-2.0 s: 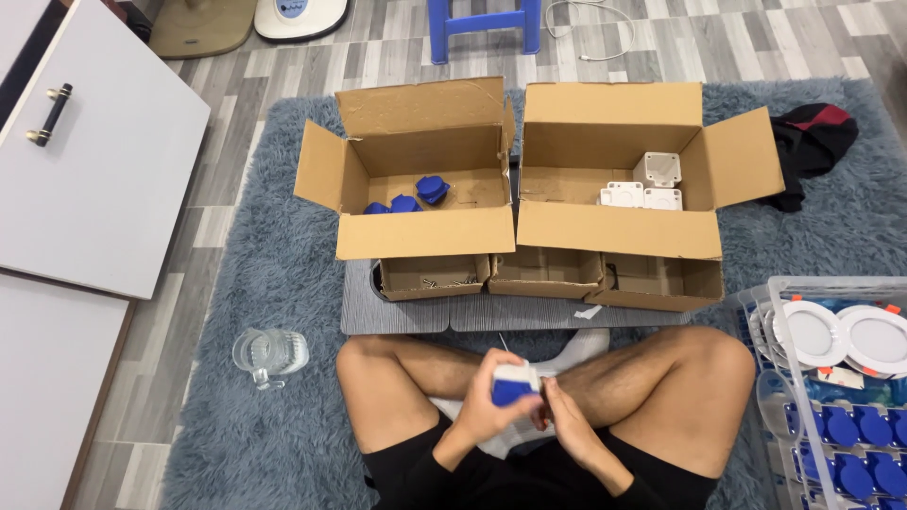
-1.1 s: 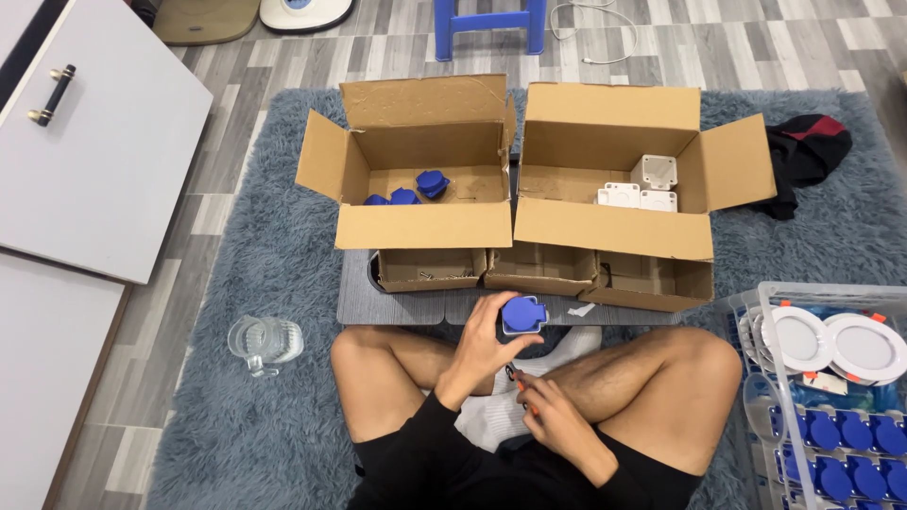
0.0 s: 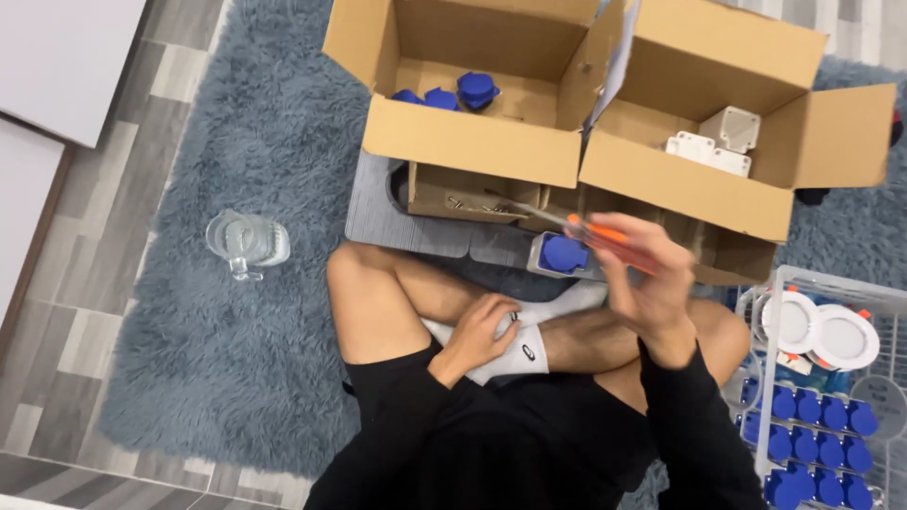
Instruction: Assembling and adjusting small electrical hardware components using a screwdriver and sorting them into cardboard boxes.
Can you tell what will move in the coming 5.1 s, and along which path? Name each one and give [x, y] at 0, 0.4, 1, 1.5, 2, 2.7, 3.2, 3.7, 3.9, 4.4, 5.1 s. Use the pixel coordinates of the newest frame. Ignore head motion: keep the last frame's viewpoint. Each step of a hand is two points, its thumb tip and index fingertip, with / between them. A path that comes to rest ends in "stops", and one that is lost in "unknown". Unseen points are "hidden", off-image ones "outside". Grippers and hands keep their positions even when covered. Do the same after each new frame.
orange-handled screwdriver: [578, 227] [558, 215] [596, 222] [652, 301] [619, 323] [615, 328] [698, 296] [694, 222] [691, 217] [667, 219] [672, 233]
small metal screw: hidden hidden [502, 203] [508, 264] [491, 298] [485, 304] [552, 309] [625, 248] [624, 246] hidden hidden
left hand: [518, 323]/[519, 311] [520, 330]/[522, 319] [526, 330]/[529, 315] [492, 292]/[495, 268] [488, 307]/[491, 289] [476, 306]/[477, 291] [538, 318]/[542, 303] [580, 277]/[571, 248] [576, 271]/[571, 245] [580, 279]/[574, 253] [586, 283]/[578, 258]
right hand: [593, 247]/[614, 243] [549, 222]/[571, 200] [600, 239]/[624, 214] [682, 325]/[716, 309] [667, 340]/[701, 325] [663, 346]/[694, 326] [725, 297]/[830, 251] [696, 215]/[776, 170] [692, 212]/[771, 165] [662, 215]/[716, 148] [712, 230]/[709, 126]

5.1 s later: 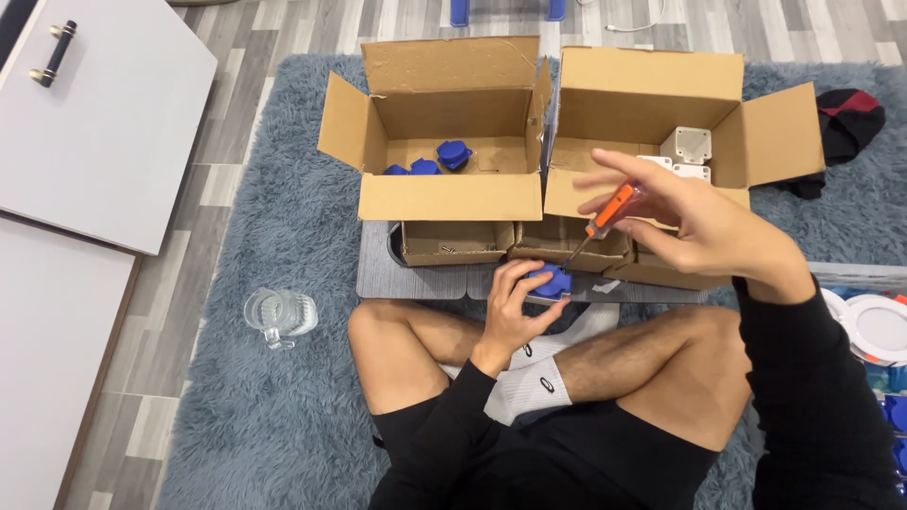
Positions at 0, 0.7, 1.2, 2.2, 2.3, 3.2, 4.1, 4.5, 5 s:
orange-handled screwdriver: [595, 229] [592, 223] [591, 227] [592, 223] [593, 225] [587, 233] [589, 231] [587, 241] [566, 267]
right hand: [630, 222]/[594, 142] [606, 223]/[587, 143] [575, 206]/[589, 157] [563, 206]/[595, 166] [556, 209]/[594, 162] [560, 207]/[595, 167] [548, 235]/[598, 181] [612, 262]/[615, 201] [608, 278]/[606, 246]

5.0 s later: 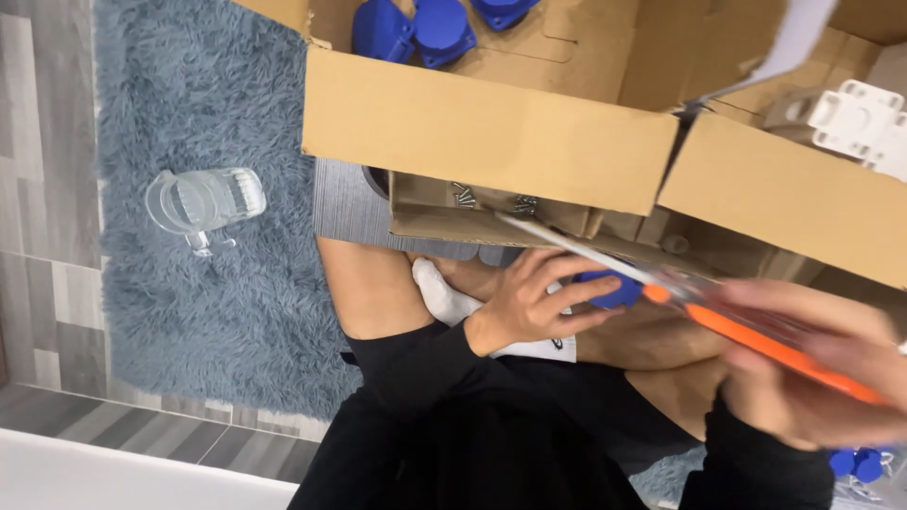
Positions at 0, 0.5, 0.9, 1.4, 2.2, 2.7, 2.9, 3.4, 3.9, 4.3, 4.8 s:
blue-capped white socket box: [607, 289] [604, 287] [621, 290] [621, 290] [621, 290] [621, 290] [621, 290] [621, 290] [633, 288] [633, 299] [630, 299]
orange-handled screwdriver: [662, 293] [587, 254] [734, 336] [682, 377] [676, 397] [668, 397] [668, 401] [742, 466] [833, 477] [797, 482] [804, 504]
small metal screw: hidden [445, 187] [529, 236] [538, 337] [538, 360] [535, 368] [540, 376] [627, 464] [683, 444] [687, 465] hidden
left hand: [613, 306]/[616, 275] [619, 312]/[619, 280] [590, 355]/[584, 317] [521, 336]/[531, 323] [527, 351]/[532, 341] [528, 356]/[531, 350] [536, 366]/[540, 359] [593, 437]/[600, 400] [648, 335]/[651, 310] [654, 334]/[654, 321] [650, 330]/[651, 321]
right hand: [729, 343]/[751, 291] [632, 296]/[703, 289] [826, 398]/[903, 411] [742, 412]/[780, 400] [728, 426]/[767, 416] [709, 418]/[760, 403] [702, 415]/[759, 396] [776, 464]/outside [858, 455]/outside [820, 469]/outside [787, 451]/outside

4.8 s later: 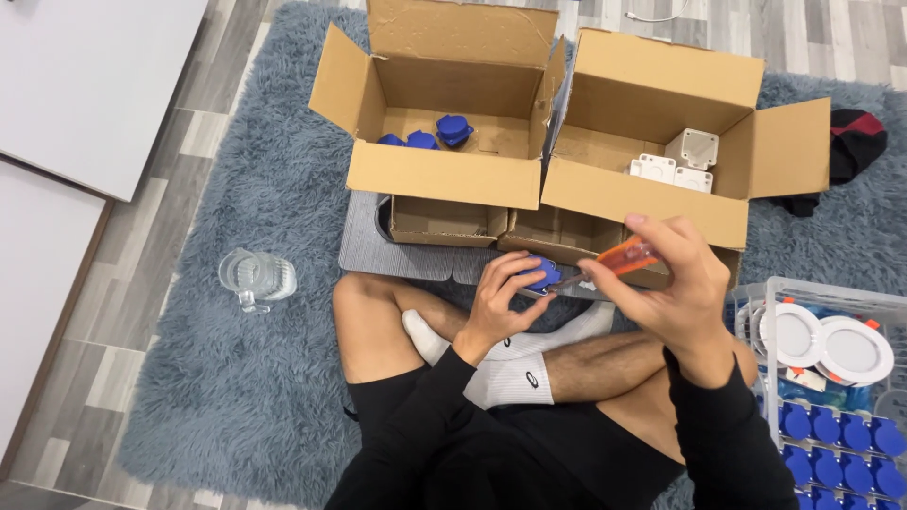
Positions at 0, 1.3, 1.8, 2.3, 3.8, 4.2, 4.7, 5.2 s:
right hand: [587, 254]/[633, 210] [607, 286]/[606, 194] [581, 258]/[609, 208] [630, 289]/[606, 203] [569, 252]/[598, 211] [606, 283]/[592, 218] [565, 255]/[602, 214] [629, 312]/[595, 237]

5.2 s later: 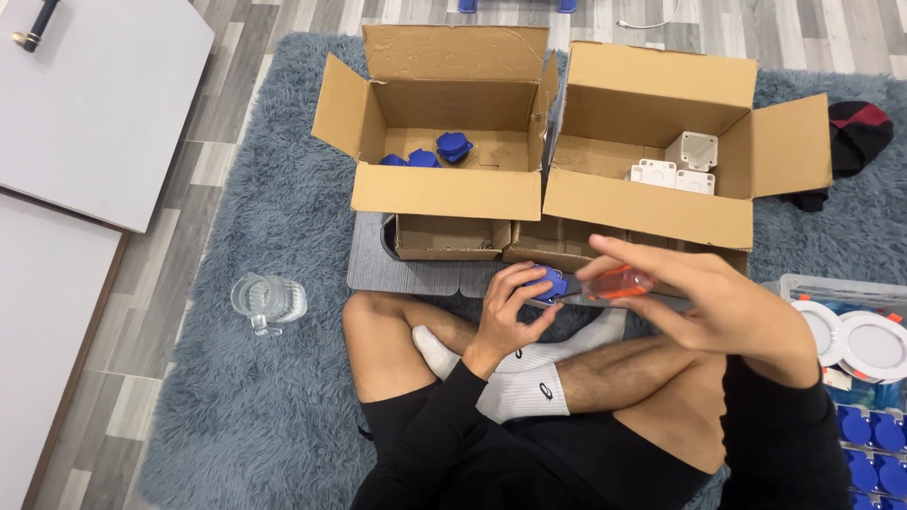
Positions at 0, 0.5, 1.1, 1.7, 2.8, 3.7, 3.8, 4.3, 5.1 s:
orange-handled screwdriver: [591, 290] [590, 276] [595, 258] [503, 229] [544, 261] [609, 341] stops
small metal screw: hidden hidden hidden hidden [435, 235] [502, 330] stops
left hand: [557, 304]/[549, 283] [558, 305]/[550, 285] [557, 303]/[548, 282] [552, 295]/[550, 278] [551, 302]/[545, 282] [497, 337]/[500, 326] [498, 340]/[502, 328] [491, 337]/[487, 330] [492, 336]/[496, 328]
right hand: [633, 314]/[594, 241] [591, 278]/[611, 226] [643, 270]/[701, 255] [526, 242]/[552, 228] [585, 275]/[628, 259] [653, 358]/[684, 337] stops

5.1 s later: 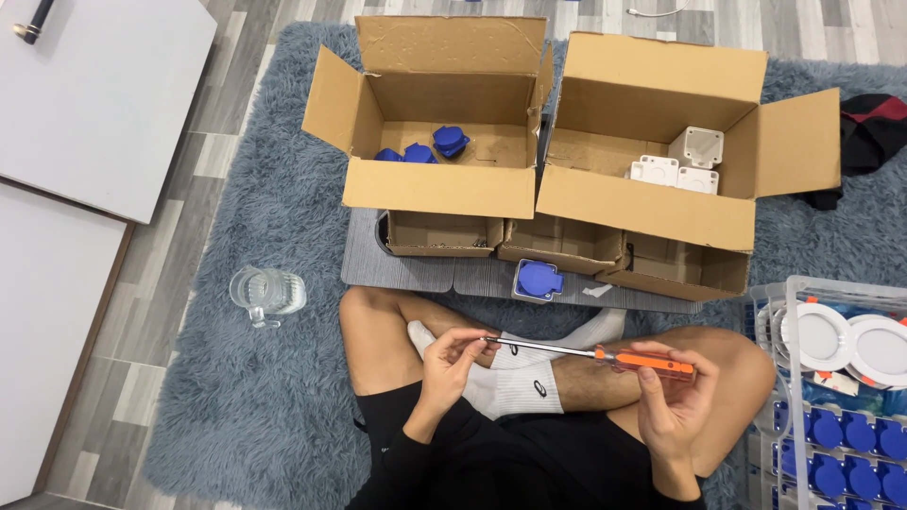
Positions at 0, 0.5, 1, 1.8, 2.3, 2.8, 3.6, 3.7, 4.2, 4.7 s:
orange-handled screwdriver: [599, 354] [600, 359] [553, 356] [461, 313] [473, 277] [505, 257] [537, 260] [534, 261] [537, 268] [540, 268]
small metal screw: [488, 339] [494, 345] [492, 370] [504, 331] [516, 296] hidden hidden hidden hidden hidden
left hand: [482, 344]/[486, 336] [489, 351]/[494, 344] [537, 389]/[532, 337] [483, 325]/[434, 282] [494, 285]/[435, 245] [528, 268]/[497, 230] [532, 249]/[564, 228] [549, 267]/[561, 228] [558, 281]/[566, 233] [568, 286]/[570, 227]
right hand: [643, 374]/[672, 354] [638, 378]/[670, 357] [576, 364]/[601, 319] [537, 306]/[554, 280] [538, 299]/[555, 278] stops

